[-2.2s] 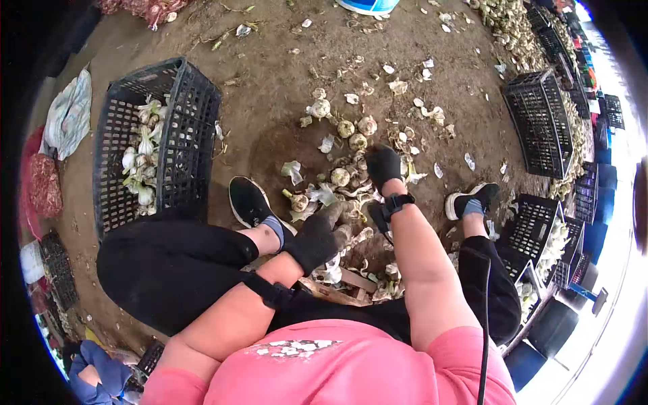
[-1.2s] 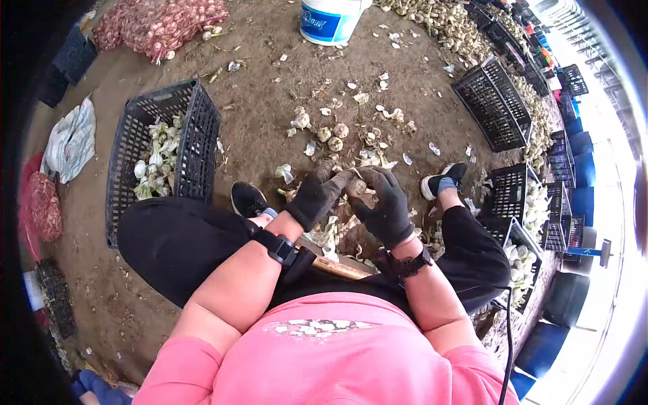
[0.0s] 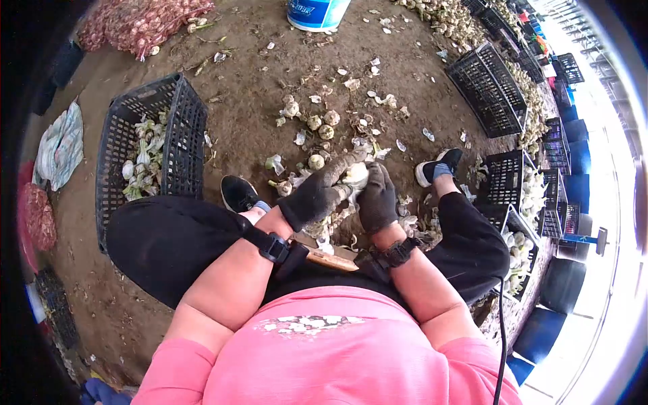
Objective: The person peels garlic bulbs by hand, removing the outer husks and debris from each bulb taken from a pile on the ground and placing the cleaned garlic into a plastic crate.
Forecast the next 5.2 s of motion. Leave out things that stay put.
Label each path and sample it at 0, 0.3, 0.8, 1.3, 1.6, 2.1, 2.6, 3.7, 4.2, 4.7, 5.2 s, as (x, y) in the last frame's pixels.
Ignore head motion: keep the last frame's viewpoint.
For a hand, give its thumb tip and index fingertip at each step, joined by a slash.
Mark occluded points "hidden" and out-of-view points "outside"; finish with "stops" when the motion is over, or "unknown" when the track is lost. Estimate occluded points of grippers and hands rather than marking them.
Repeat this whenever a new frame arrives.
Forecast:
garlic bulb: (355, 174) (357, 184) (365, 171) (340, 169) (337, 172) (347, 180) (403, 179) hidden hidden hidden hidden
garlic bulb: (291, 107) (291, 107) (291, 107) (291, 107) (291, 107) (291, 107) hidden (287, 108) (304, 143) (345, 160) (349, 159)
left hand: (347, 187)/(363, 150) (337, 189)/(362, 162) (319, 173)/(317, 162) (342, 188)/(342, 159) (333, 191)/(328, 167) (343, 197)/(350, 168) (353, 208)/(356, 175) (317, 181)/(313, 164) (309, 149)/(297, 135) (330, 152)/(334, 146) (325, 158)/(329, 131)
right hand: (366, 166)/(355, 163) (373, 162)/(349, 167) (386, 160)/(366, 154) (353, 173)/(359, 166) (343, 181)/(352, 178) (364, 168)/(367, 169) (418, 171)/(411, 164) (292, 111)/(287, 93) (312, 128)/(307, 129) (336, 173)/(351, 147) (348, 161)/(349, 150)

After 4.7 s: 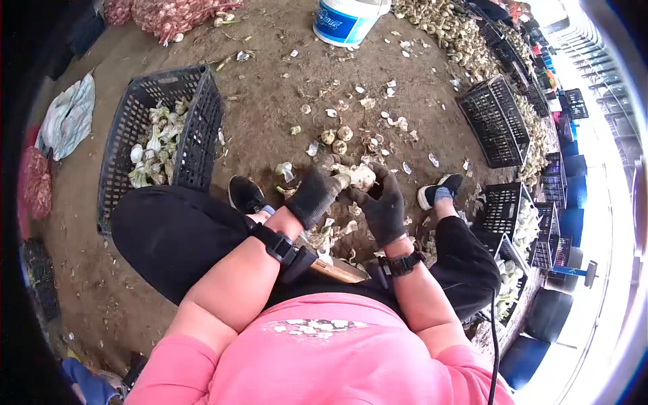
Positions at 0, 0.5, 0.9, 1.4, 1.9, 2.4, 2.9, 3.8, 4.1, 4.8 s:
garlic bulb: (360, 177) (361, 177) (365, 192) (380, 184) (351, 182) (361, 188) (371, 190) hidden hidden hidden
garlic bulb: (325, 174) (325, 174) (325, 174) (325, 174) (325, 174) (325, 174) (325, 174) (325, 174) (325, 174) (343, 162)
left hand: (350, 167)/(353, 163) (344, 173)/(350, 148) (354, 191)/(374, 171) (339, 196)/(333, 163) (357, 192)/(357, 166) (360, 201)/(364, 171) (358, 201)/(368, 180) (346, 198)/(343, 166) (316, 152)/(301, 124) (337, 172)/(334, 151)
right hand: (352, 189)/(368, 165) (366, 178)/(366, 168) (372, 175)/(360, 170) (390, 175)/(381, 165) (362, 183)/(369, 184) (373, 181)/(368, 188) (394, 178)/(395, 171) (340, 185)/(341, 168) (378, 127)/(384, 119) (340, 158)/(338, 152)

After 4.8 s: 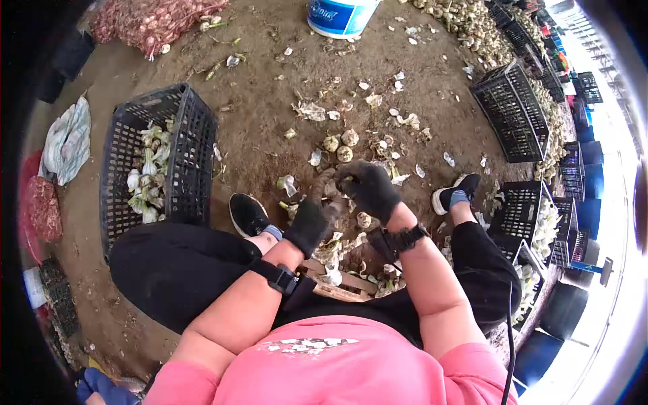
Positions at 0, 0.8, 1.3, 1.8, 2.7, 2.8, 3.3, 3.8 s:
garlic bulb: (344, 182) (356, 221) (358, 221) (363, 222) (359, 217) (359, 214) (374, 228) (381, 211)
left hand: (338, 195)/(333, 170) (351, 202)/(355, 194) (343, 207)/(349, 178) (351, 210)/(357, 181) (347, 203)/(355, 188) (351, 215)/(361, 192) (357, 246)/(383, 207) (346, 213)/(351, 199)
right hand: (340, 179)/(338, 172) (358, 229)/(363, 201) (358, 226)/(367, 199) (361, 223)/(372, 198) (361, 226)/(367, 202) (376, 212)/(370, 195) (367, 218)/(359, 208) (391, 199)/(382, 191)

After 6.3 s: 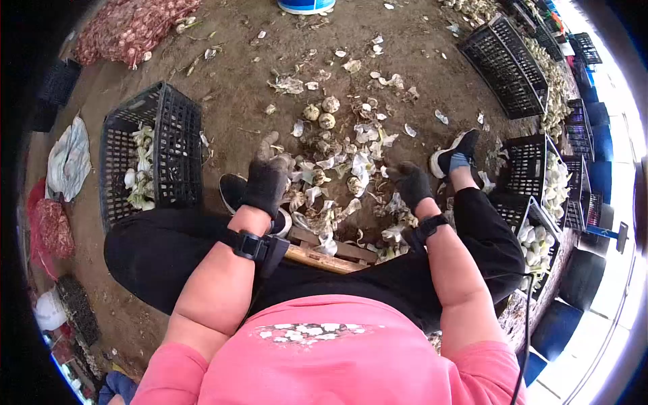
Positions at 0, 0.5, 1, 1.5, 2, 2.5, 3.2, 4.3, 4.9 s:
garlic bulb: (356, 185) (346, 177) (331, 164) (334, 176) (330, 171) (337, 170) (332, 176) (339, 180) (328, 166)
left hand: (286, 154)/(280, 134) (302, 170)/(303, 150) (308, 159)/(321, 158) (321, 173)/(330, 161) (309, 162)/(321, 140) (321, 162)/(326, 146) (314, 181)/(336, 151) (290, 159)/(294, 150) (325, 184)/(333, 149)
right hand: (391, 171)/(393, 166) (373, 147)/(369, 152) (345, 158)/(340, 157) (327, 189)/(334, 156) (321, 186)/(330, 151) (331, 186)/(341, 152) (346, 157)/(334, 156) (360, 169)/(334, 155) (338, 165)/(328, 151)

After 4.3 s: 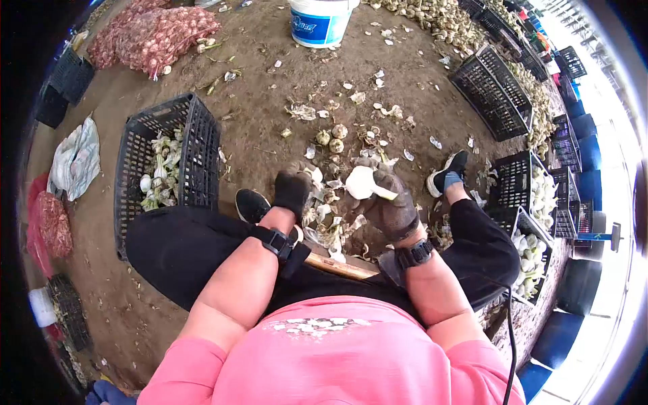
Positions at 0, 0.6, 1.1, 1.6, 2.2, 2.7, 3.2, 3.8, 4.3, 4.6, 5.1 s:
garlic bulb: (361, 182) (347, 176) (339, 179) (366, 188) (356, 170) (392, 187) hidden hidden hidden hidden hidden
left hand: (312, 172)/(314, 165) (347, 189)/(352, 162) (331, 193)/(339, 165) (350, 208)/(368, 172) (347, 190)/(359, 153) (381, 198)/(392, 172) (356, 195)/(365, 181) (272, 149)/(260, 137) (335, 186)/(338, 171) (346, 200)/(343, 176) (336, 172)/(343, 174)
right hand: (380, 171)/(359, 161) (357, 174)/(349, 163) (345, 186)/(354, 187) (348, 181)/(346, 171) (390, 177)/(390, 170) (393, 187)/(395, 172) (500, 172)/(499, 168) (347, 191)/(350, 188) (358, 188)/(356, 184) (359, 169)/(355, 177) (374, 179)/(380, 168)

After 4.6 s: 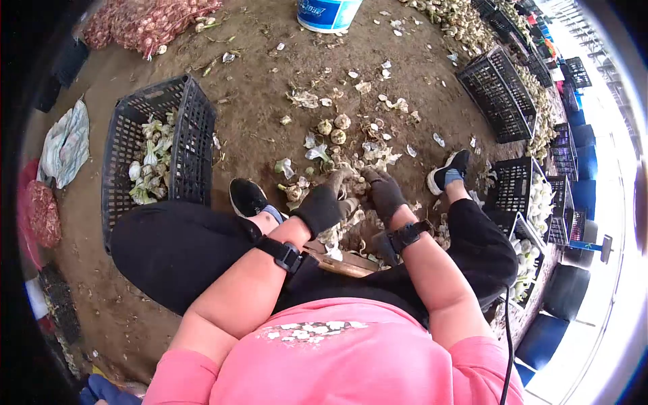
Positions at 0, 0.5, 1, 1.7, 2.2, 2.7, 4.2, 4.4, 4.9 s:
garlic bulb: (356, 183) (358, 187) (361, 188) (371, 195) (378, 192) (361, 182) (466, 187) hidden hidden
left hand: (351, 199)/(349, 173) (345, 171)/(351, 173) (356, 176)/(358, 172) (362, 202)/(379, 172) (326, 177)/(331, 173) (356, 194)/(365, 168) (357, 212)/(362, 187) (359, 210)/(366, 188) (351, 187)/(360, 171)
right hand: (366, 167)/(360, 174) (381, 179)/(388, 167) (359, 196)/(367, 173) (374, 182)/(373, 171) (398, 169)/(375, 170) (383, 172)/(378, 174) (477, 179)/(471, 179) (518, 186)/(519, 184) (292, 174)/(292, 159)

